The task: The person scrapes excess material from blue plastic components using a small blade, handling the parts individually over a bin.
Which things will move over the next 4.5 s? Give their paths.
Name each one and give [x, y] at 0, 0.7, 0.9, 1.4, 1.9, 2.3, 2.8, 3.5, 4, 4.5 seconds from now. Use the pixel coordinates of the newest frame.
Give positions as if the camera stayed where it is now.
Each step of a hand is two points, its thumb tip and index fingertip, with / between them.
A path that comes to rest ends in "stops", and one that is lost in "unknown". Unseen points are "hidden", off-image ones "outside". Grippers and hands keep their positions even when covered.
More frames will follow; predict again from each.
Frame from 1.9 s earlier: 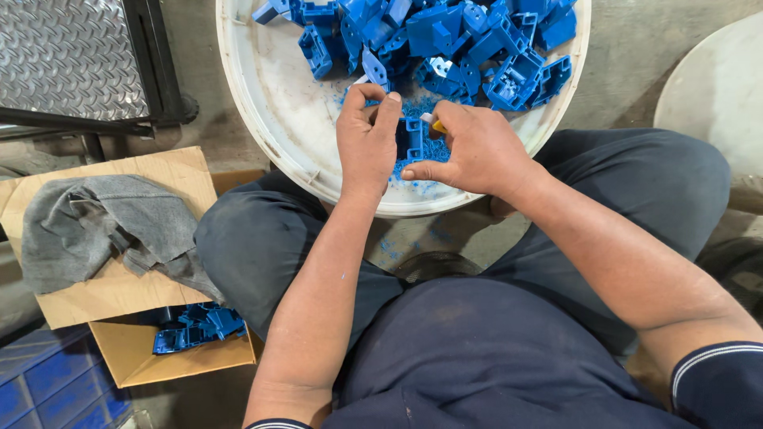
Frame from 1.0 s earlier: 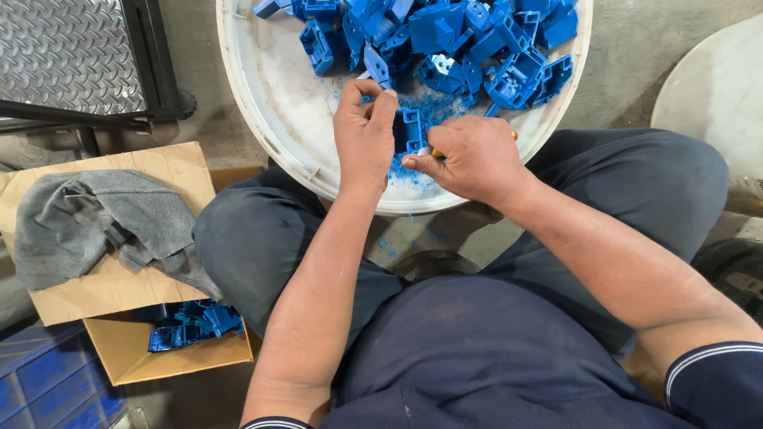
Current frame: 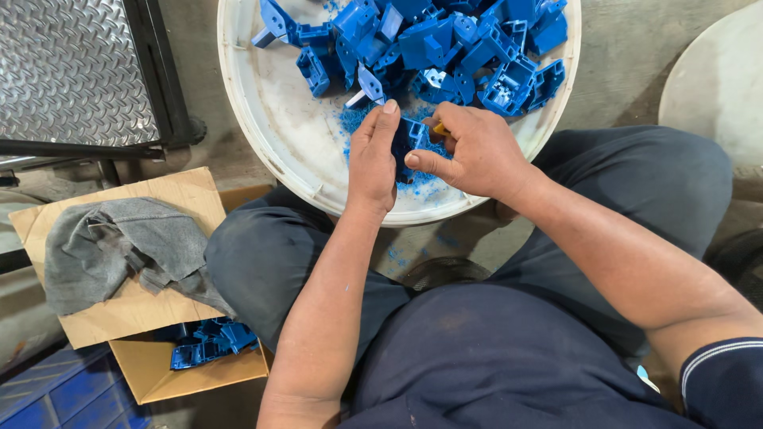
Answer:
blue plastic housing with peg: [409, 143] [408, 146] [405, 141] [402, 136] [403, 135] [405, 133] [397, 126] [398, 118] [398, 124] [400, 145]
yellow utility knife: [440, 129] [434, 140] [429, 144] [433, 129] [428, 133] [428, 148] [438, 128] [434, 137] [439, 132] [430, 132]
left hand: [389, 106]/[399, 125] [395, 108]/[398, 137] [389, 107]/[391, 139] [376, 106]/[388, 131] [380, 104]/[390, 133] [383, 105]/[390, 133] [383, 109]/[383, 119] [390, 129]/[386, 121] [387, 113]/[387, 113] [395, 108]/[396, 123]
right hand: [407, 167]/[434, 128] [404, 166]/[439, 147] [409, 162]/[440, 161] [403, 160]/[432, 128] [403, 159]/[432, 134] [402, 161]/[433, 149] [405, 151]/[437, 138] [402, 153]/[441, 149] [405, 157]/[439, 138] [403, 195]/[430, 132]

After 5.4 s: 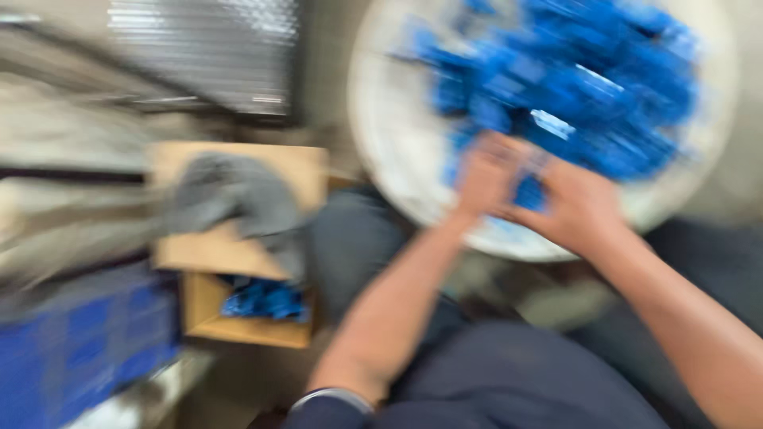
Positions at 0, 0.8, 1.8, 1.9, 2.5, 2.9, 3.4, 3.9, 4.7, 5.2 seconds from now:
blue plastic housing with peg: [529, 188] [538, 141] [492, 154] [499, 161] [492, 162] [490, 160] [486, 155] [493, 145] [497, 142] [499, 169]
yellow utility knife: hidden [569, 134] [528, 150] [532, 160] [520, 164] [517, 171] [512, 181] [527, 164] [522, 172] [525, 152]
left hand: [523, 165]/[530, 147] [548, 103]/[540, 124] [501, 118]/[492, 137] [507, 123]/[497, 142] [499, 125]/[491, 144] [498, 124]/[491, 142] [491, 121]/[487, 138] [471, 120]/[474, 125] [476, 120]/[481, 127] [501, 132]/[494, 148]
right hand: [502, 214]/[538, 185] [527, 173]/[571, 154] [488, 191]/[526, 152] [487, 197]/[528, 160] [480, 199]/[520, 165] [479, 198]/[518, 175] [478, 194]/[516, 188] [491, 178]/[525, 175] [501, 168]/[524, 184] [529, 147]/[542, 149]

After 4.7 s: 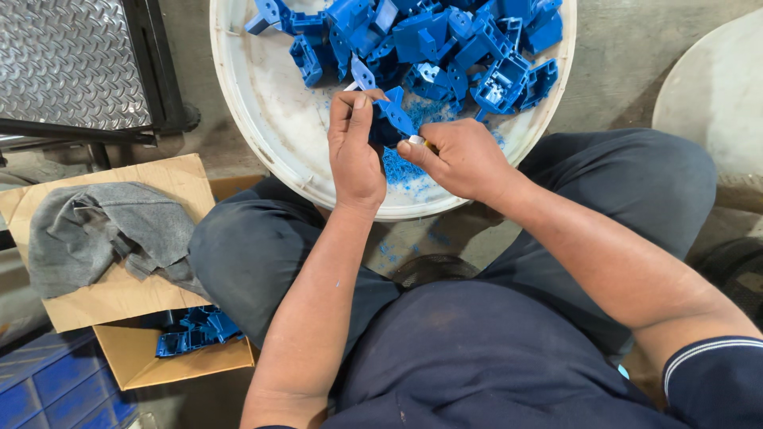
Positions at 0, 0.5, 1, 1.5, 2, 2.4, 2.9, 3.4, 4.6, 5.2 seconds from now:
blue plastic housing with peg: [390, 120] [402, 147] [387, 134] [386, 132] [388, 133] [390, 134] [396, 138] [390, 136] [393, 140] [398, 143]
yellow utility knife: [427, 144] [422, 123] [407, 158] [421, 133] [420, 135] [420, 136] [417, 143] [423, 134] [419, 142] [423, 158]
left hand: [361, 101]/[369, 108] [393, 107]/[391, 126] [370, 96]/[373, 118] [363, 93]/[369, 116] [367, 93]/[372, 118] [371, 94]/[376, 119] [378, 92]/[380, 122] [373, 94]/[374, 122] [382, 95]/[380, 126] [390, 96]/[384, 127]
right hand: [403, 146]/[434, 155] [423, 118]/[439, 116] [410, 153]/[424, 148] [393, 168]/[414, 132] [393, 168]/[418, 135] [393, 168]/[416, 134] [396, 169]/[414, 138] [396, 166]/[414, 136] [394, 180]/[417, 141] [399, 182]/[434, 159]

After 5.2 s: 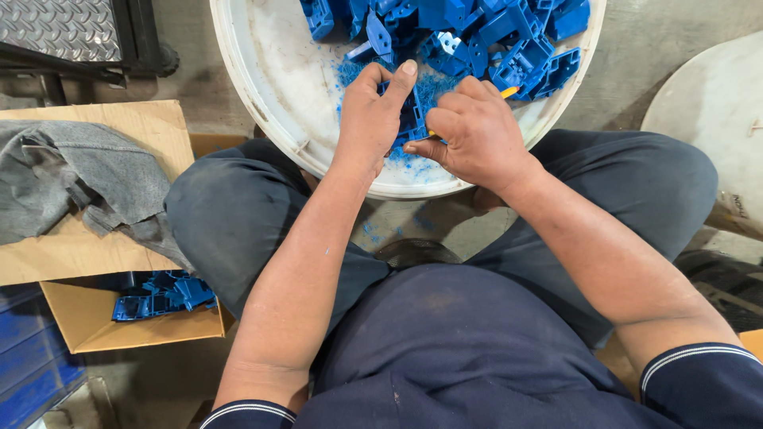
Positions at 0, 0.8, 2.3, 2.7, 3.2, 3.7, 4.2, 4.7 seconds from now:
blue plastic housing with peg: [410, 117] [406, 111] [385, 87] [391, 94] [400, 100] [393, 98] [396, 101] [400, 99]
yellow utility knife: [436, 136] [446, 129] [447, 107] [425, 120] [413, 131] [422, 120] [421, 116] [417, 129]
left hand: [410, 64]/[397, 99] [408, 66]/[401, 92] [365, 55]/[372, 70] [382, 57]/[373, 77] [387, 72]/[381, 87] [377, 70]/[371, 86] [381, 71]/[373, 89] [384, 70]/[377, 89]
right hand: [408, 159]/[448, 139] [417, 142]/[422, 121] [436, 120]/[429, 93] [429, 128]/[424, 136] [414, 136]/[406, 151] [425, 138]/[417, 128] [425, 133]/[421, 116] [425, 141]/[421, 125]

